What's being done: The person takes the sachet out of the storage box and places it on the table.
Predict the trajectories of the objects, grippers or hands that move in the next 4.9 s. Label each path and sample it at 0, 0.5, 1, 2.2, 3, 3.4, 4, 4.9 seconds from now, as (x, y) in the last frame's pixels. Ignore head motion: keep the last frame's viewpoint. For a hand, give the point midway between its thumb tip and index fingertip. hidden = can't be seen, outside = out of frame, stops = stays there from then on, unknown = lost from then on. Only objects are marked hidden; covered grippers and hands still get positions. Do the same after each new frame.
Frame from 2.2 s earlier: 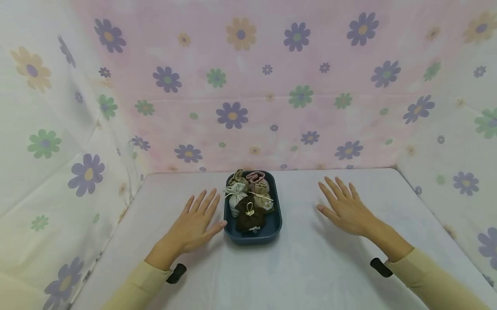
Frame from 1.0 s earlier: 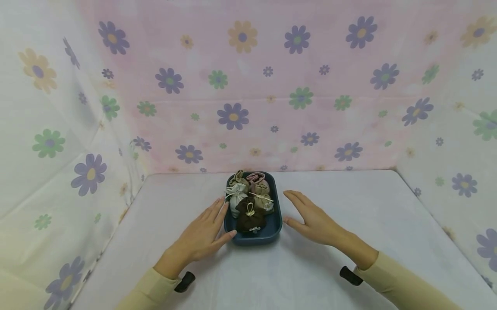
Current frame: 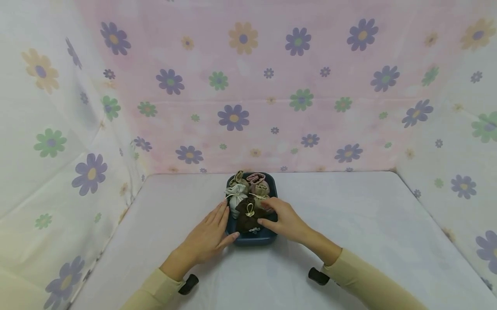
dark brown sachet: (250, 217) (250, 217) (248, 220) (263, 205) (294, 192) (302, 185) (308, 176) (311, 178)
right hand: (253, 211) (244, 214) (241, 219) (259, 203) (294, 189) (302, 182) (309, 175) (312, 178)

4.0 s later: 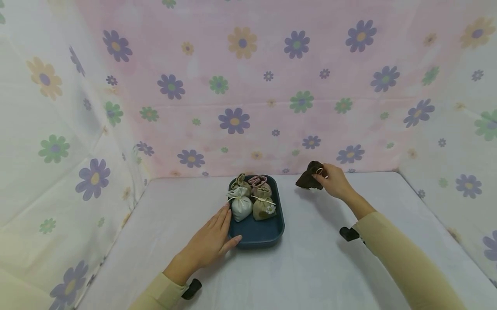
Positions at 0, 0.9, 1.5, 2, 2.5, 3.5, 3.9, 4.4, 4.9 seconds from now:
right hand: (311, 176) (314, 179) (319, 180) (315, 188) (302, 195) (272, 196) (264, 198) (257, 202) (256, 201)

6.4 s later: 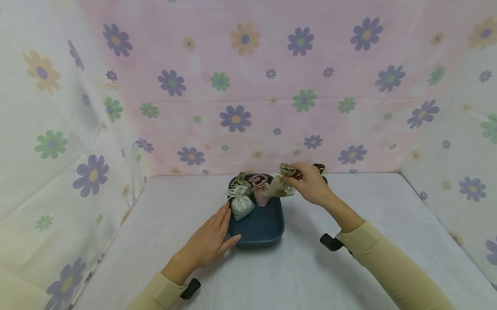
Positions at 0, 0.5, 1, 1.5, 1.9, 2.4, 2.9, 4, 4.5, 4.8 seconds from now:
beige burlap sachet with white flower: (281, 183) (291, 177) (292, 180) (292, 184) stops
right hand: (279, 176) (289, 170) (288, 173) (288, 178) (293, 176) (299, 181) (291, 187) (255, 196) (244, 198) (241, 199)

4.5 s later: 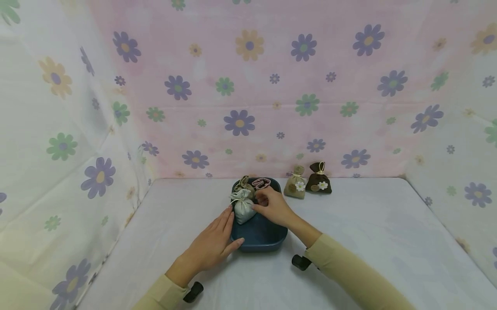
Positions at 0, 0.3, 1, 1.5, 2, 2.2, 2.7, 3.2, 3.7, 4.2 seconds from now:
pale blue-white sachet: (244, 208) (244, 208) (242, 209) (243, 211) (249, 206) (253, 204) (265, 201) (281, 201) (299, 198) (315, 196)
right hand: (248, 201) (245, 202) (240, 207) (240, 206) (246, 199) (250, 197) (263, 196) (279, 192) (299, 193) (315, 192)

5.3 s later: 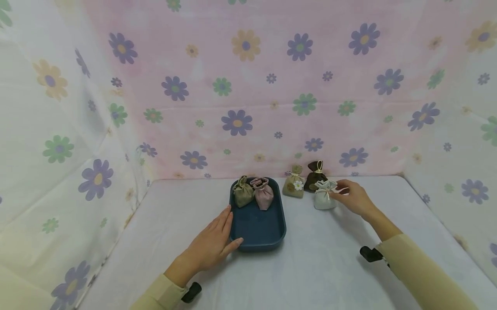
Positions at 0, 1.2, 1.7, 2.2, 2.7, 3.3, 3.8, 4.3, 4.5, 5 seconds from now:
right hand: (327, 189) (311, 188) (294, 188) (281, 189) (270, 189) (261, 186) (255, 188) (255, 193) (258, 190) (263, 183)

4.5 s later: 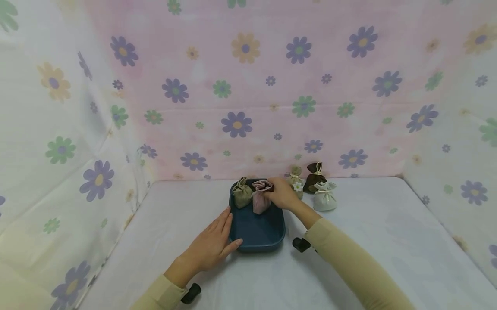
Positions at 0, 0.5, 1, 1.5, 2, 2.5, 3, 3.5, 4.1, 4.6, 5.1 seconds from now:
pink sachet: (261, 199) (267, 194) (281, 191) (294, 197) stops
right hand: (257, 191) (263, 184) (277, 180) (291, 188) (296, 192) (299, 190) (298, 192) (282, 193) (262, 193) (251, 192) (245, 191)

